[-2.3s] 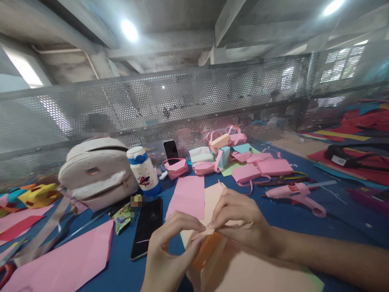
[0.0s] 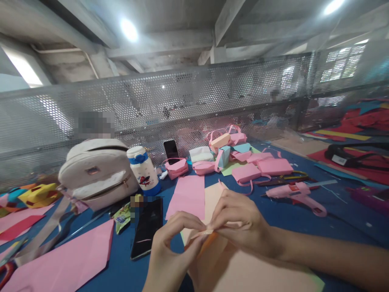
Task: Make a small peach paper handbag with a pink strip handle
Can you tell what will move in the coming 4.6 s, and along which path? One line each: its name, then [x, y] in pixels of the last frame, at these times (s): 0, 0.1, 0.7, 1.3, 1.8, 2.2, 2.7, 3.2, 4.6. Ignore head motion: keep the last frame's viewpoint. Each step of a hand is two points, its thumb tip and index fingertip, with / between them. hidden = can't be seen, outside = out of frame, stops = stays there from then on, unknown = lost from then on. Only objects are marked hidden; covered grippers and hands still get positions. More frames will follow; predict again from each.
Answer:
peach paper handbag: [207, 258] [208, 258] [219, 244] [216, 238] [215, 239] [214, 240] [214, 250] [214, 250] [213, 247]
left hand: [206, 229]/[206, 235] [206, 230]/[206, 234] [198, 216]/[196, 223] [204, 222]/[202, 243] [201, 221]/[194, 246] [201, 222]/[194, 246] [201, 224]/[197, 244] unknown
right hand: [211, 230]/[209, 234] [210, 227]/[210, 231] [207, 203]/[206, 201] [207, 203]/[209, 205] [208, 200]/[212, 201] [210, 203]/[207, 194] [220, 220]/[207, 215] [216, 220]/[211, 216] [214, 207]/[213, 205]

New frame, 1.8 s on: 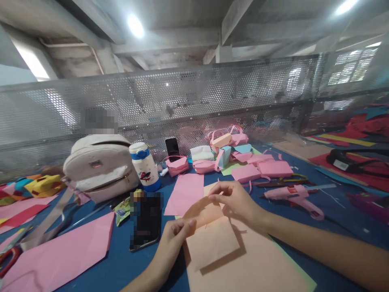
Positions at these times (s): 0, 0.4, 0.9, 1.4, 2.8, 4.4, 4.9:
peach paper handbag: [211, 235] [210, 235] [210, 245] [210, 245] [209, 242] [186, 220] [187, 224]
right hand: [206, 197]/[210, 199] [208, 200]/[206, 191] [217, 217]/[205, 212] [213, 217]/[208, 212] [212, 204]/[211, 202] [269, 259]/[277, 273] [192, 228]/[190, 220]

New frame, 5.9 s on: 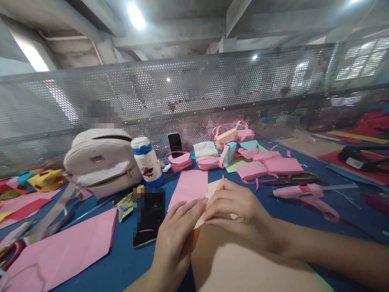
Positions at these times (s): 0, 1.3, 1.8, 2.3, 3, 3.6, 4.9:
right hand: [204, 221]/[201, 223] [206, 217]/[204, 221] [205, 220]/[202, 221] [203, 222]/[200, 224] [205, 222]/[202, 225] [205, 216]/[206, 220] [211, 213]/[210, 218]

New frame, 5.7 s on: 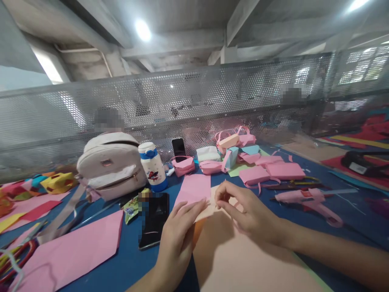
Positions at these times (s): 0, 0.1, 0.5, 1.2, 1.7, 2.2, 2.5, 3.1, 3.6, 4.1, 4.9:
peach paper handbag: [201, 220] [201, 220] [201, 220] [192, 211] [195, 210] [194, 211] [194, 210] [196, 211] [193, 223] [195, 225] [196, 225]
pink paper strip: [234, 221] [234, 221] [234, 221] [233, 211] [232, 206] [230, 199] [228, 194] [234, 222] stops
left hand: [192, 220]/[208, 204] [192, 220]/[208, 204] [192, 219]/[208, 203] [183, 210]/[197, 194] [186, 214]/[202, 197] [185, 213]/[201, 196] [186, 212]/[199, 196] [186, 213]/[202, 198] [189, 218]/[204, 202] [190, 218]/[207, 202] [193, 219]/[209, 209]
right hand: [218, 201]/[220, 207] [216, 204]/[218, 208] [214, 204]/[213, 209] [223, 229]/[222, 232] [226, 245]/[223, 246] [228, 228]/[227, 230] [230, 221]/[229, 223] [212, 213]/[211, 216] [197, 214]/[192, 215] [196, 208]/[200, 212] [201, 212]/[204, 217]

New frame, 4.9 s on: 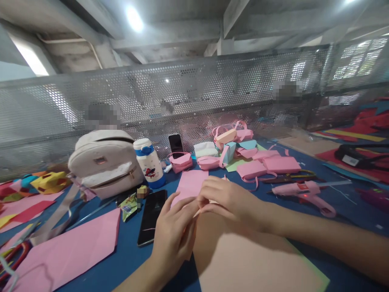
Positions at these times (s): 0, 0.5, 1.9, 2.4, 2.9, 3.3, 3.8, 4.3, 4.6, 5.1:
peach paper handbag: [195, 221] [197, 227] [196, 224] [194, 220] [194, 218] [194, 222] [193, 219] [196, 220] [195, 220] [186, 209]
left hand: [192, 215]/[208, 205] [193, 217]/[211, 215] [189, 213]/[210, 207] [186, 211]/[204, 206] [189, 209]/[206, 202] [188, 211]/[207, 205] [189, 209]/[204, 201] [193, 210]/[210, 202] [191, 208]/[209, 203] [176, 209]/[181, 191]
right hand: [199, 208]/[202, 212] [204, 214]/[208, 218] [205, 209]/[209, 213] [205, 202]/[208, 202] [204, 211]/[208, 211] [206, 211]/[212, 213] [202, 207]/[206, 208] [206, 209]/[208, 215] [206, 204]/[209, 205] [234, 220]/[232, 227]

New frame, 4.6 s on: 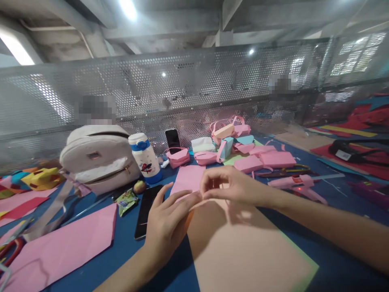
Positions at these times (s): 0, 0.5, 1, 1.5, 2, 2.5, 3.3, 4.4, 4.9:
peach paper handbag: [191, 213] [182, 203] [181, 203] [181, 202] [183, 203] stops
left hand: [187, 202]/[205, 197] [173, 203]/[177, 185] [169, 213]/[177, 192] [166, 216]/[177, 195] [170, 216]/[182, 196] stops
right hand: [202, 197]/[205, 198] [230, 213]/[228, 219] [229, 211]/[227, 214] [229, 210]/[231, 215] [229, 204]/[232, 212] [221, 247]/[222, 256] [213, 218]/[214, 224] [208, 216]/[200, 220] [216, 223]/[212, 221]

